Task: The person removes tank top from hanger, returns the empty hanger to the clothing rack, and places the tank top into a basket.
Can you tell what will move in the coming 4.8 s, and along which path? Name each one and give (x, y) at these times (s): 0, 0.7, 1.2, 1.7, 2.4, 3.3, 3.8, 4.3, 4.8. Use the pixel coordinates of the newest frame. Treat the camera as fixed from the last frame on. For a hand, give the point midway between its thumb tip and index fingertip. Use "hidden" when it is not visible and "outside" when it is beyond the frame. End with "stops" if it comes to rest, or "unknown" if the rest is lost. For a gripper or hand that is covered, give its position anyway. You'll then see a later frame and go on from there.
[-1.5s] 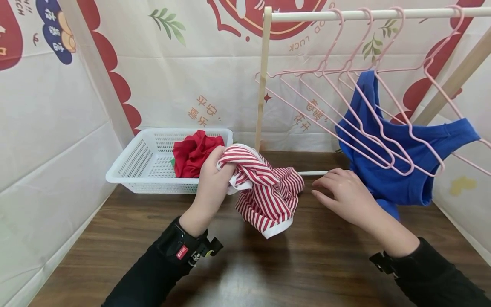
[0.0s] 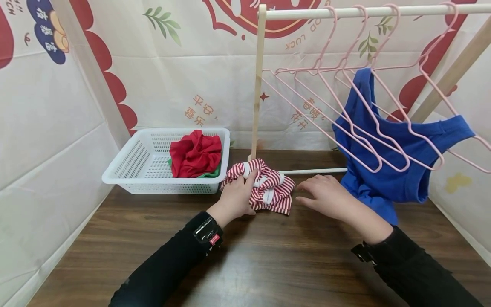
red and white striped garment: (262, 186) (264, 189) (268, 198) (261, 177) (199, 143) (171, 153) (177, 158) (181, 157) (158, 155)
left hand: (265, 190) (260, 185) (262, 179) (251, 162) (180, 130) (149, 142) (169, 153) (183, 152) (202, 150)
right hand: (306, 195) (304, 193) (312, 182) (315, 179) (306, 178) (302, 181) (302, 181) (302, 180) (303, 178)

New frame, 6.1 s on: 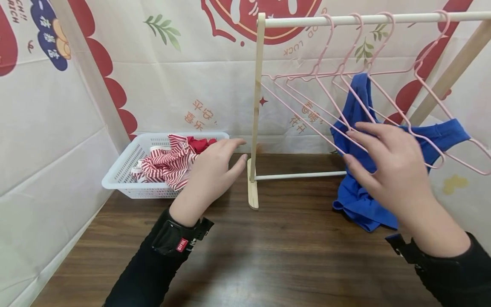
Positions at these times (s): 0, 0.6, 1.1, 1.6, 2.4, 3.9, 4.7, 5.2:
blue tank top: (364, 158) (364, 158) (384, 160) (383, 160) (375, 150) (361, 180) (355, 188) (345, 189)
pink wire hanger: (416, 108) (416, 108) (414, 109) (414, 109) (428, 95) (357, 147) (339, 159) (325, 163)
left hand: (252, 149) (253, 154) (257, 164) (261, 170) (260, 169) (255, 168) (254, 157) (269, 165)
right hand: (356, 144) (436, 115) (459, 123) (462, 129) (479, 123) (419, 164) (398, 171) (384, 173)

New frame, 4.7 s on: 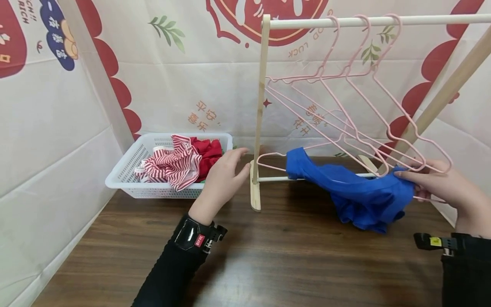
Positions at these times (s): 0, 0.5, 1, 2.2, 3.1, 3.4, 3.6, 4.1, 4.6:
blue tank top: (359, 193) (349, 194) (328, 201) (304, 205) (302, 203) (304, 204) (304, 204) stops
pink wire hanger: (344, 162) (329, 166) (310, 175) (283, 174) (296, 171) (310, 180) (311, 178) (320, 174) (329, 170)
left hand: (257, 159) (271, 168) (264, 175) (235, 178) (246, 172) (258, 174) (260, 174) (254, 168) (237, 158)
right hand: (404, 176) (389, 178) (374, 180) (338, 185) (332, 168) (328, 168) (328, 167) (340, 161) (352, 156)

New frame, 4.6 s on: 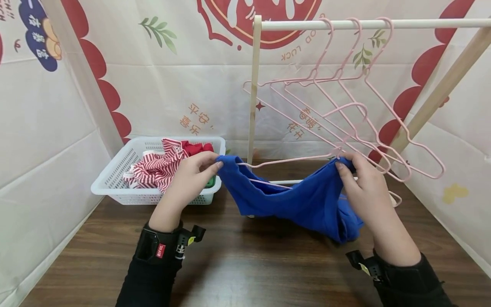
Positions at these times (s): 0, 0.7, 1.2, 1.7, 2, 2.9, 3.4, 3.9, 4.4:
blue tank top: (299, 205) (294, 196) (304, 208) (304, 208) stops
pink wire hanger: (324, 174) (323, 171) (316, 174) (315, 178) (309, 179) (278, 159) (267, 154) (254, 149) (252, 147)
left hand: (230, 162) (221, 157) (237, 157) (245, 178) (239, 168) (202, 152) (184, 147) (173, 145) (170, 144)
right hand: (346, 159) (350, 159) (340, 162) (335, 164) (330, 166) (330, 167) (331, 168) (337, 166) (339, 166)

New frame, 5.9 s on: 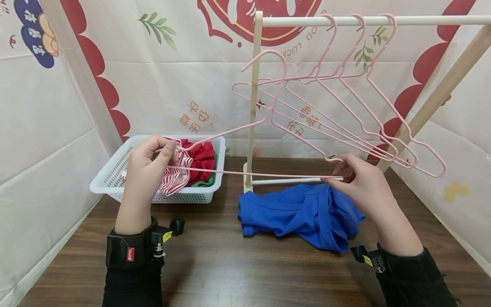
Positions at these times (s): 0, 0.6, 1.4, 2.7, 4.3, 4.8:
pink wire hanger: (262, 148) (258, 156) (287, 156) (357, 122) hidden hidden
left hand: (182, 147) (182, 150) (190, 154) (223, 172) (263, 189) (268, 189)
right hand: (336, 172) (336, 191) (386, 177) (442, 166) unknown

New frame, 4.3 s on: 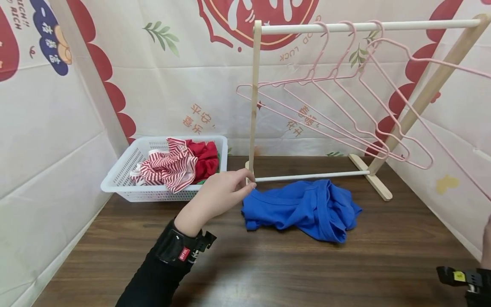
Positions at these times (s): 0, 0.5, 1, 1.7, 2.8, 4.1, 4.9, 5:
pink wire hanger: hidden hidden hidden (406, 104) (386, 111) stops
left hand: (263, 185) (267, 185) (275, 187) (280, 192) (278, 196) (271, 199) (266, 214) (265, 215)

